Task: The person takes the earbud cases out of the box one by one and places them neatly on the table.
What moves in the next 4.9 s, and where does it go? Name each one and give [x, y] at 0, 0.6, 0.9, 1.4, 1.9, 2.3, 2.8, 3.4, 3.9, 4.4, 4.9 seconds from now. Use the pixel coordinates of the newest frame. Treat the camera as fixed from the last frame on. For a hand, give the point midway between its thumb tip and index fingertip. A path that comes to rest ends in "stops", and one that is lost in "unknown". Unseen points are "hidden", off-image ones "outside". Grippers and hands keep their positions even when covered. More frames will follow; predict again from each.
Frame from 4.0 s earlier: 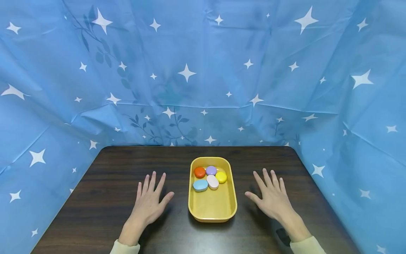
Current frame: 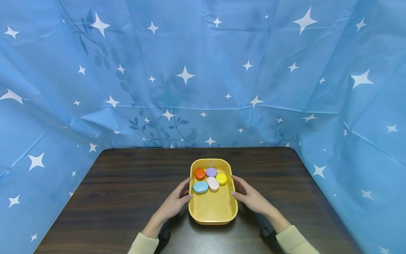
yellow plastic box: [213, 191] [212, 191] [210, 192] [206, 191] [202, 192] [198, 191] [194, 191] [189, 190] [184, 191] stops
left hand: [194, 186] [194, 187] [192, 187] [189, 188] [185, 188] [181, 187] [177, 187] [172, 187] [167, 187] stops
right hand: [235, 185] [235, 185] [232, 185] [228, 185] [224, 185] [220, 185] [216, 184] [211, 184] [206, 185] [206, 184] [207, 179]

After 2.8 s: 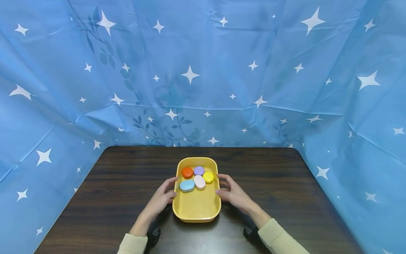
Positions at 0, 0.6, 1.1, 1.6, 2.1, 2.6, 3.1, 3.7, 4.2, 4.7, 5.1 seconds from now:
yellow plastic box: [197, 190] [192, 190] [187, 190] stops
left hand: [180, 186] [175, 185] [170, 186] stops
right hand: [219, 184] [214, 184] [209, 184] [209, 183] [210, 179] [207, 175] [201, 173] [195, 174] [194, 179] [194, 181] [187, 183]

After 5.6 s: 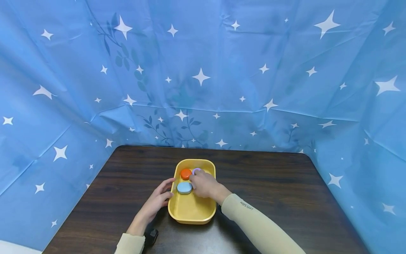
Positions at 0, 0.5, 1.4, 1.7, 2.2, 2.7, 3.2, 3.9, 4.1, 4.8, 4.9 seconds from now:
pale pink earbud case: hidden hidden hidden hidden hidden hidden [203, 174] [217, 167] [220, 166] [225, 168] [225, 169]
right hand: [194, 187] [195, 190] [196, 187] [196, 188] [196, 188] [199, 184] [205, 178] [218, 168] [221, 166] [227, 168] [227, 170]

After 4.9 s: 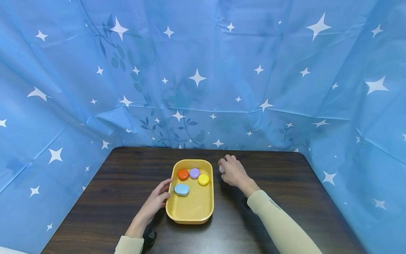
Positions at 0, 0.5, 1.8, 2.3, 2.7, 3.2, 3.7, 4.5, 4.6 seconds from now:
pale pink earbud case: [222, 169] [223, 173] hidden hidden hidden [226, 176] stops
right hand: [224, 169] [225, 173] [222, 170] [216, 167] [209, 167] [200, 170] [192, 174] [184, 187] [184, 188]

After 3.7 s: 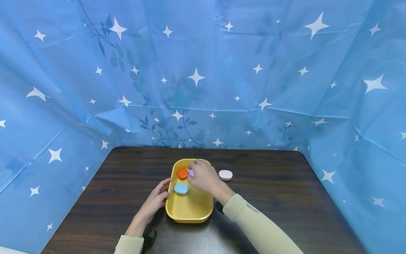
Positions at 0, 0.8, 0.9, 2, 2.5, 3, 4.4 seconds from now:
right hand: [192, 174] [184, 186] [184, 187] [185, 192] [188, 193] [182, 197] [188, 196]

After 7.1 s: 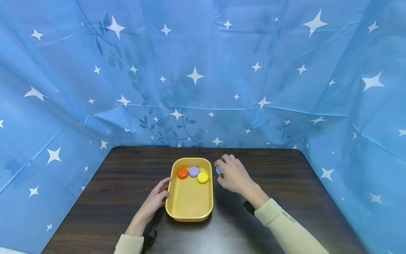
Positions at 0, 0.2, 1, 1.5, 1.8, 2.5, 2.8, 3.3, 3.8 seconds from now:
light blue earbud case: [219, 170] [223, 168] [233, 165] [237, 166] [237, 168] [238, 173] stops
right hand: [220, 172] [223, 170] [234, 166] [238, 167] [238, 169] [239, 175] [239, 175] [240, 171] [238, 167]

